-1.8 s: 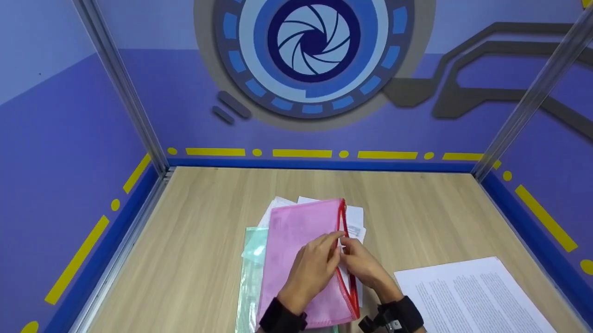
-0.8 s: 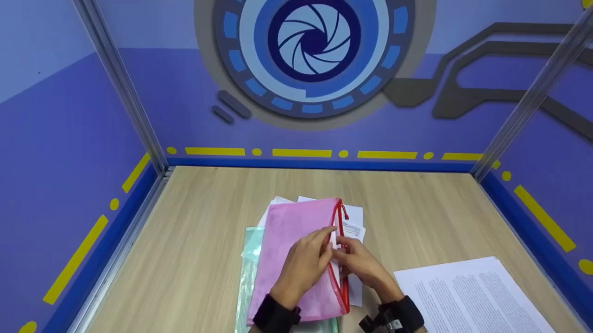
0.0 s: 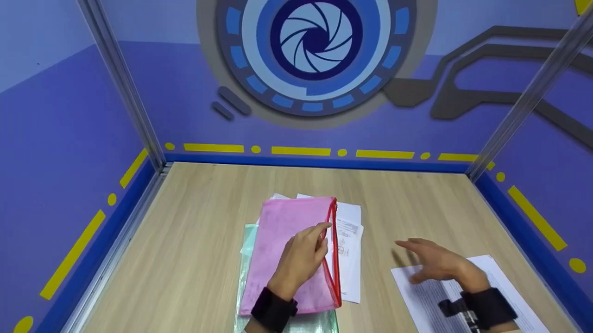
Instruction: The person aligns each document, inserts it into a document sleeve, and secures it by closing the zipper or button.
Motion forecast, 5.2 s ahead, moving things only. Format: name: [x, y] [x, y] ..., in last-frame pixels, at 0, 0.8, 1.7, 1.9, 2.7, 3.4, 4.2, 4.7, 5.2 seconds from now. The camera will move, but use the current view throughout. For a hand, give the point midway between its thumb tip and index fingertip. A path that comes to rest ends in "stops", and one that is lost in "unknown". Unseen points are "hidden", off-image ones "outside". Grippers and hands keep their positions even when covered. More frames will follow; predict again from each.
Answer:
pink zippered document sleeve: [292, 254] [289, 253] [286, 252] [286, 251] [282, 251] stops
white document with paragraphs of text: [464, 300] [464, 299] [453, 298] [443, 286] [400, 235] [372, 229] [365, 242] [362, 244] [358, 242]
left hand: [332, 234] [329, 235] [326, 234] [324, 233] [316, 228] [315, 227] [314, 225] [317, 227] [324, 232]
right hand: [406, 263] [446, 281] [449, 277] unknown

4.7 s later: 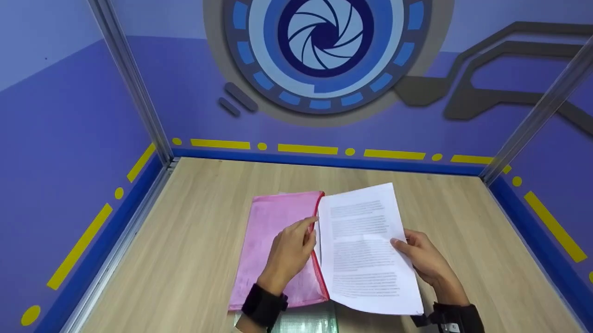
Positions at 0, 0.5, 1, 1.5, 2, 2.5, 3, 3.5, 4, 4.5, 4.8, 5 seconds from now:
pink zippered document sleeve: [281, 250] [283, 248] [285, 251] [292, 255] [298, 257] [309, 263] [318, 267] [316, 265] [314, 256] [318, 257] [327, 240] [348, 245]
white document with paragraphs of text: [365, 249] [360, 247] [359, 251] [350, 251] [351, 256] [354, 264] [358, 282] [352, 269] [346, 249] hidden hidden hidden
left hand: [320, 228] [327, 235] [331, 236] [337, 240] [345, 245] [357, 252] [364, 255] [357, 247] [342, 231] [350, 237] [344, 230] [318, 215]
right hand: [388, 239] [383, 239] [379, 239] [370, 242] [361, 246] [350, 252] [346, 259] [352, 248] [357, 238] [346, 254] [366, 243] [387, 238]

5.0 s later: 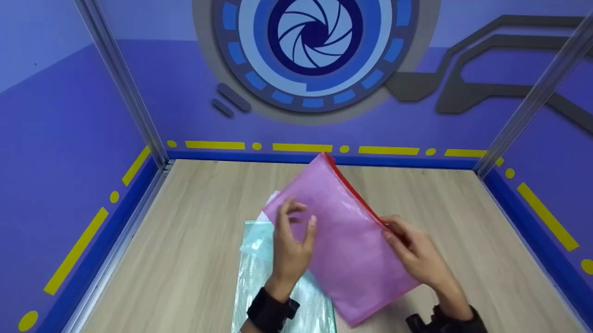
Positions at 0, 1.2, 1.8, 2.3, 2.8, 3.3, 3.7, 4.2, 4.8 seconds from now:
pink zippered document sleeve: [343, 240] [405, 248] [415, 256] [413, 256] [410, 258] [408, 257] [406, 256] [403, 256] [399, 256]
left hand: [312, 212] [348, 247] [356, 261] [351, 259] [346, 256] [344, 255] [341, 254] [341, 253] [338, 251]
right hand: [381, 232] [385, 236] [360, 255] [369, 255] [371, 253] [373, 252] [374, 252] [378, 250] [381, 249]

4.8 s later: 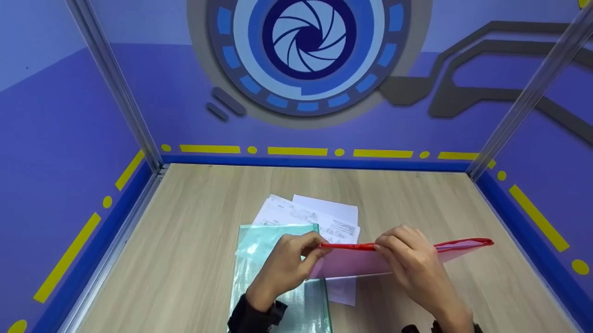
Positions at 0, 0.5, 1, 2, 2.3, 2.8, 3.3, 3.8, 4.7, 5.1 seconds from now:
pink zippered document sleeve: [394, 258] [390, 257] [387, 256] [383, 256] [381, 255] [381, 256] [378, 258] [370, 260] [364, 260] [364, 260]
left hand: [333, 254] [331, 253] [327, 251] [323, 249] [319, 247] [318, 247] [313, 244] [305, 239] [298, 235] [298, 235]
right hand: [376, 252] [377, 250] [381, 248] [386, 245] [388, 244] [389, 245] [390, 245] [391, 244] [397, 242] [398, 242]

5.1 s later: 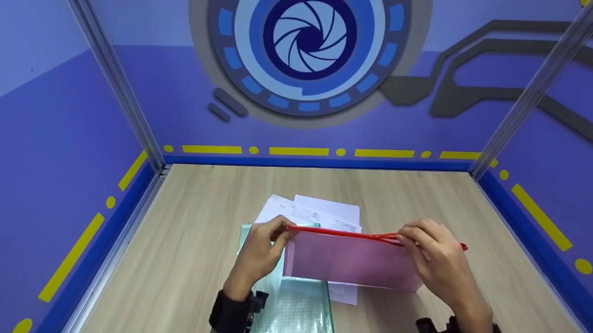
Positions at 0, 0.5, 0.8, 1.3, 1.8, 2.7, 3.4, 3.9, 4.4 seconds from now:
pink zippered document sleeve: [365, 259] [361, 259] [357, 256] [356, 256] [352, 253] [342, 249] [339, 246] [345, 248] [365, 255]
left hand: [299, 235] [296, 233] [292, 232] [289, 232] [288, 229] [274, 223] [270, 221] [285, 226] [307, 237]
right hand: [399, 241] [404, 239] [409, 239] [413, 239] [422, 238] [444, 234] [463, 228] [422, 225] [393, 246]

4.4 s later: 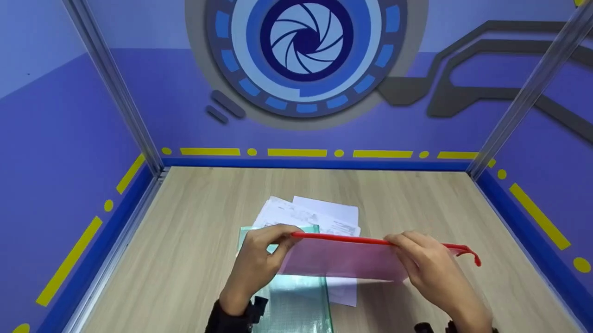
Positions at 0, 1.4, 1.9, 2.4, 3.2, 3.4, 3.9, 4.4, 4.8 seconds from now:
pink zippered document sleeve: [363, 256] [404, 208] [411, 251] stops
left hand: [305, 238] [362, 223] [375, 255] [377, 262] [334, 217] [302, 214] [288, 207] [291, 209] [293, 215]
right hand: [391, 247] [448, 220] [448, 256] [446, 249] [412, 218] [396, 217] [368, 216] [371, 215] [365, 220]

